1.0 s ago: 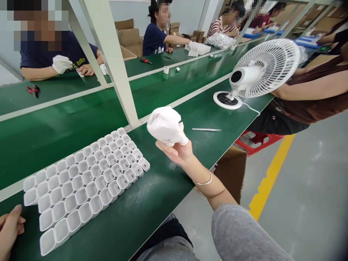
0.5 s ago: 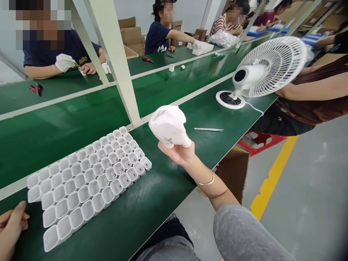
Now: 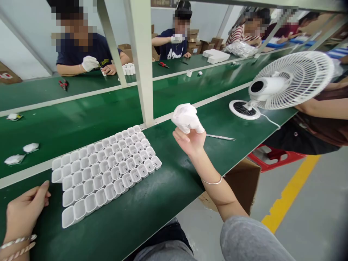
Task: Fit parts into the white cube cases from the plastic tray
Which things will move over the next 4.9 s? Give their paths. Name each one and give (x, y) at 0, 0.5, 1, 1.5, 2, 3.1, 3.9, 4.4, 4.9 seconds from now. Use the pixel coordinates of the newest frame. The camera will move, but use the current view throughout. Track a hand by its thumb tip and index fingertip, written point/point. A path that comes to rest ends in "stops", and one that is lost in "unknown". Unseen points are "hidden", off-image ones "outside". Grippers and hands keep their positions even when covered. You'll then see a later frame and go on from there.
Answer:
crumpled white cloth: (186, 117) (165, 125) (161, 129) stops
white cube case: (57, 175) (57, 175) (57, 175) (37, 189) (14, 193) (11, 229) (24, 217) (20, 227) (11, 235)
white-padded circuit module: (31, 147) (31, 147) (31, 147) (31, 147) (49, 144) hidden hidden hidden outside
left hand: (47, 185)/(48, 195) (51, 184)/(51, 196) (60, 189)/(62, 178) (48, 189)/(42, 191) (29, 194)/(9, 188) outside/(40, 207) outside/(47, 202) outside/(48, 203) outside/(51, 201)
right hand: (190, 121)/(190, 127) (163, 128)/(167, 128) (149, 128)/(155, 120) (76, 141)/(64, 134) (76, 140)/(72, 134) (41, 225)/outside (42, 219)/(13, 214) (26, 242)/(2, 237) (14, 250)/(15, 248)

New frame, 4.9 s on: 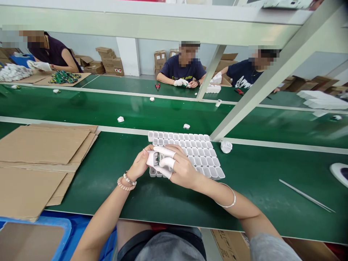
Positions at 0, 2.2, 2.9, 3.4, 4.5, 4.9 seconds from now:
white cube case: (154, 159) (211, 126) stops
white cube case: (151, 135) (148, 138) (161, 151) (158, 162) stops
white-padded circuit module: (186, 126) hidden (177, 148) (169, 161) (167, 157) (166, 158)
left hand: (145, 149)/(157, 153) (149, 140)/(146, 139) (161, 156)/(160, 144) (152, 150)/(160, 155) (154, 147)/(160, 154) (157, 148)/(162, 155)

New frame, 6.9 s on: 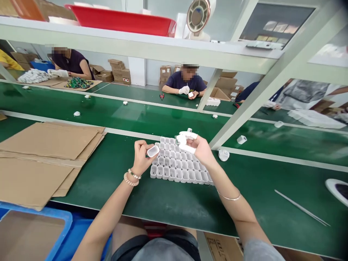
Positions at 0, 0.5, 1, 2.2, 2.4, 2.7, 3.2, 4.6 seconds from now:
white cube case: (153, 151) (161, 160) (161, 159) (162, 159) (162, 160) (158, 158) (159, 158) (226, 137)
white-padded circuit module: (181, 139) (169, 160) (168, 159) (167, 157) (166, 159) (163, 155) (163, 157) hidden
left hand: (158, 150)/(153, 145) (163, 160)/(161, 152) (164, 159)/(160, 152) (164, 159)/(162, 151) (165, 160)/(163, 152) (163, 158)/(158, 149) (166, 160)/(160, 148) (150, 147)/(148, 139)
right hand: (179, 147)/(180, 133) (166, 168)/(166, 152) (166, 166)/(166, 150) (167, 166)/(167, 149) (164, 169)/(165, 150) (162, 170)/(164, 150) (161, 169)/(160, 161) (209, 141)/(208, 135)

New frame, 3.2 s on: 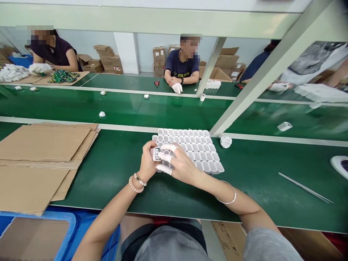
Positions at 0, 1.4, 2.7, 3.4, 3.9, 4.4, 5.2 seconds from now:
white cube case: (156, 154) (253, 133) stops
left hand: (164, 154)/(156, 142) (147, 140)/(144, 132) (147, 130)/(154, 130) (149, 131)/(155, 131) (153, 131)/(156, 131) (152, 132)/(157, 132) (152, 144)/(154, 140)
right hand: (159, 165)/(158, 156) (210, 129)/(209, 122) (220, 135)/(210, 130) (218, 136)/(209, 131) (217, 136)/(209, 131) (211, 139)/(203, 134) (203, 135)/(202, 127)

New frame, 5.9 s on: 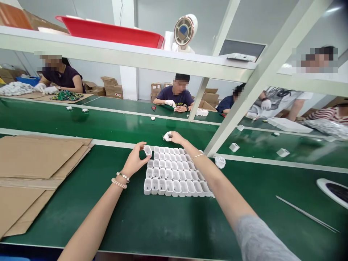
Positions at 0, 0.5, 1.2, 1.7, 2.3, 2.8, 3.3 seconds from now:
white cube case: (147, 150) (168, 163) (169, 166) stops
white-padded circuit module: (167, 136) (198, 164) (192, 167) (191, 168) (188, 168) (187, 165) (186, 165)
left hand: (151, 155)/(146, 145) (167, 168)/(171, 156) (172, 173)/(175, 159) stops
right hand: (165, 141)/(165, 138) (185, 169)/(183, 155) (184, 171)/(178, 157) (183, 171)/(177, 157) (184, 171)/(179, 165) (180, 177)/(176, 163) (177, 183)/(174, 164)

